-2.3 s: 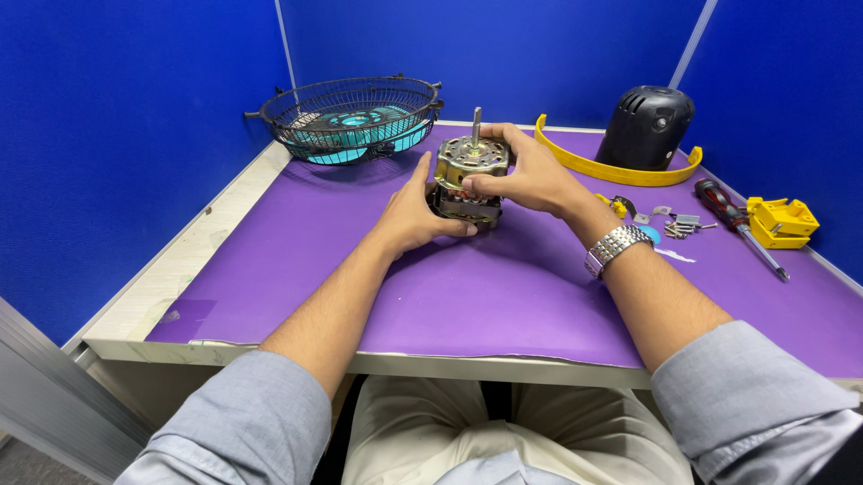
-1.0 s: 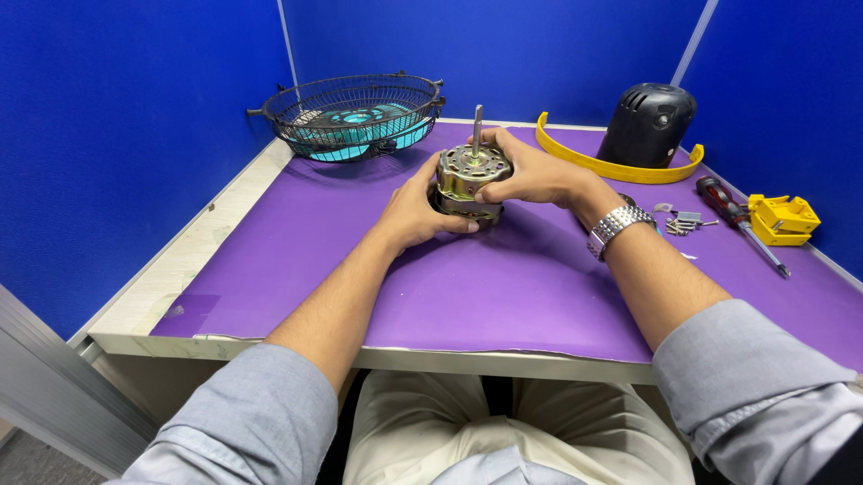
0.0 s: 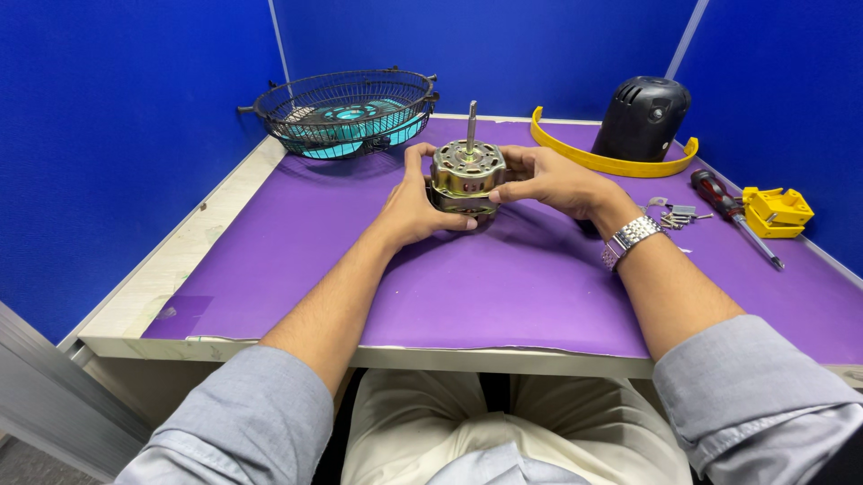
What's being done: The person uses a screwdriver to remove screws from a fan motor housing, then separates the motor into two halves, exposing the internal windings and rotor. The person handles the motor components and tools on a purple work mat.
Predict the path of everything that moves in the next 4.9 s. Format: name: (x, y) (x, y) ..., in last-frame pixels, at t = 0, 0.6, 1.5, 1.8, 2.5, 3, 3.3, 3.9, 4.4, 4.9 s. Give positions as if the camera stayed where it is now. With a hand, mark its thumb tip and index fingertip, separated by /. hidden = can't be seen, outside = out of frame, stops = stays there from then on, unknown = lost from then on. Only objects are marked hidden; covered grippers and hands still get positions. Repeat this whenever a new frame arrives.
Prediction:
brass-colored front motor cover: (468, 167) (466, 165) (472, 173) (475, 167) (472, 164) (479, 162) (473, 161) (493, 164) (504, 155) (496, 149)
rotor with steel shaft: (471, 136) (468, 135) (478, 134) (483, 126) (485, 120) (491, 120) (494, 116) (507, 117) (526, 128) (527, 132)
stator with copper windings: (464, 199) (466, 202) (476, 205) (479, 198) (475, 194) (477, 191) (474, 191) (484, 190) (486, 176) (478, 162)
brass-colored rear motor cover: (465, 213) (467, 219) (478, 218) (484, 214) (480, 210) (478, 209) (475, 207) (481, 211) (474, 192) (457, 177)
left hand: (472, 227)/(432, 148) (481, 196)/(438, 150) (484, 233)/(447, 151) (488, 223)/(459, 157) (485, 219)/(443, 148) (483, 220)/(445, 146) (488, 218)/(447, 148) (480, 219)/(472, 164) (481, 196)/(456, 165) (462, 151)/(458, 158)
right hand: (496, 200)/(477, 161) (495, 192)/(481, 157) (476, 139)/(471, 138) (482, 127)/(475, 130) (479, 125)/(483, 129) (484, 123)/(483, 126) (485, 123)/(489, 127) (500, 121)/(490, 120) (498, 142)/(484, 149) (499, 115)/(478, 144)

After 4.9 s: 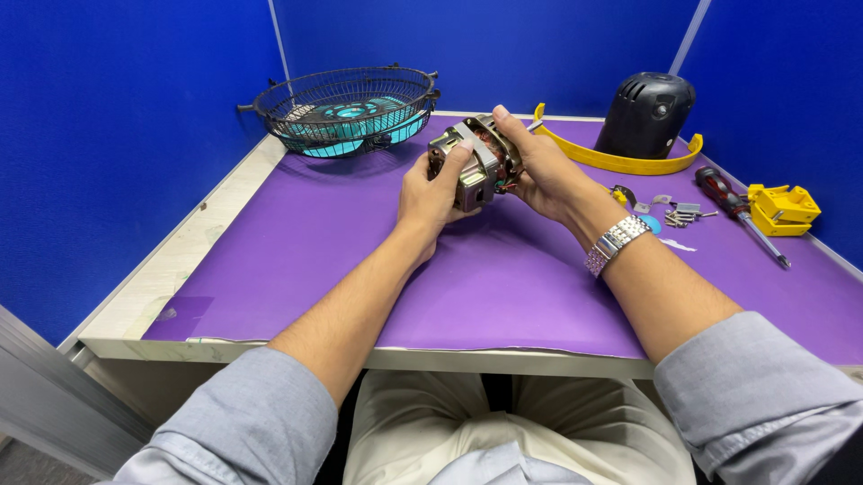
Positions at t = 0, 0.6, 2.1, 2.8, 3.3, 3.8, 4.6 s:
brass-colored front motor cover: (499, 145) (500, 158) (481, 149) (513, 170) (516, 200) stops
rotor with steel shaft: (530, 128) (525, 136) (512, 126) (461, 139) (464, 140) (469, 149) (459, 148)
stator with copper windings: (480, 159) (472, 172) (454, 175) (440, 165) (443, 166) (443, 173) (437, 171)
brass-colored rear motor cover: (458, 174) (451, 184) (441, 194) (421, 191) stops
left hand: (464, 148)/(460, 154) (460, 152)/(457, 159) (438, 132)/(460, 157) (410, 136)/(450, 146) (413, 137)/(453, 141) (420, 140)/(456, 150) (414, 137)/(449, 141)
right hand: (502, 111)/(480, 140) (483, 133)/(471, 155) (465, 128)/(469, 154) (496, 173)/(518, 173) (498, 145)/(488, 119) (476, 135)/(472, 137) (463, 145)/(466, 144)

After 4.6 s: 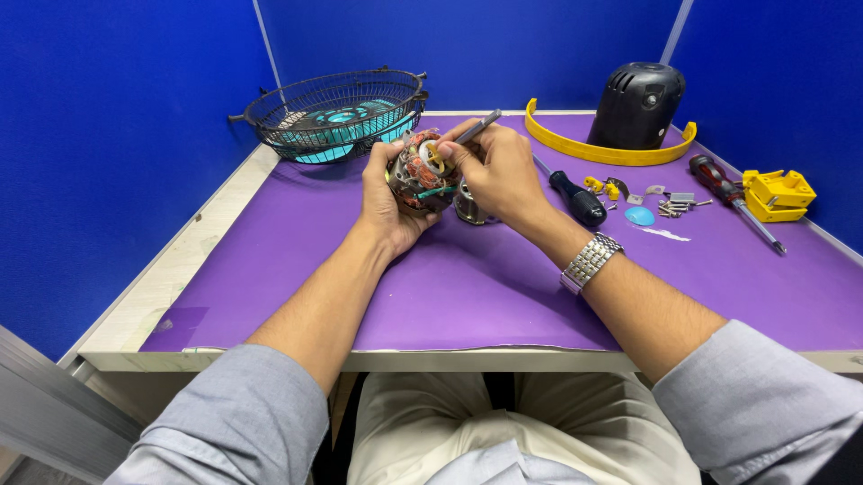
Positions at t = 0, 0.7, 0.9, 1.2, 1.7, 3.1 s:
rotor with steel shaft: (442, 151) (442, 150) (451, 140) (491, 138) (463, 214) (452, 210)
stator with copper windings: (422, 175) (423, 178) (423, 176) (410, 164) (408, 166) (444, 151)
brass-colored rear motor cover: (407, 198) (410, 202) (410, 201) (399, 195) (391, 196) (392, 161)
left hand: (397, 142)/(433, 144) (398, 142)/(433, 144) (396, 143)/(430, 145) (379, 138)/(424, 142) (376, 138)/(424, 141) (370, 120)/(406, 147)
right hand: (447, 148)/(449, 146) (441, 144)/(444, 140) (460, 119)/(463, 121) (501, 111)/(502, 122) (455, 188)/(464, 188) (438, 170)/(455, 121)

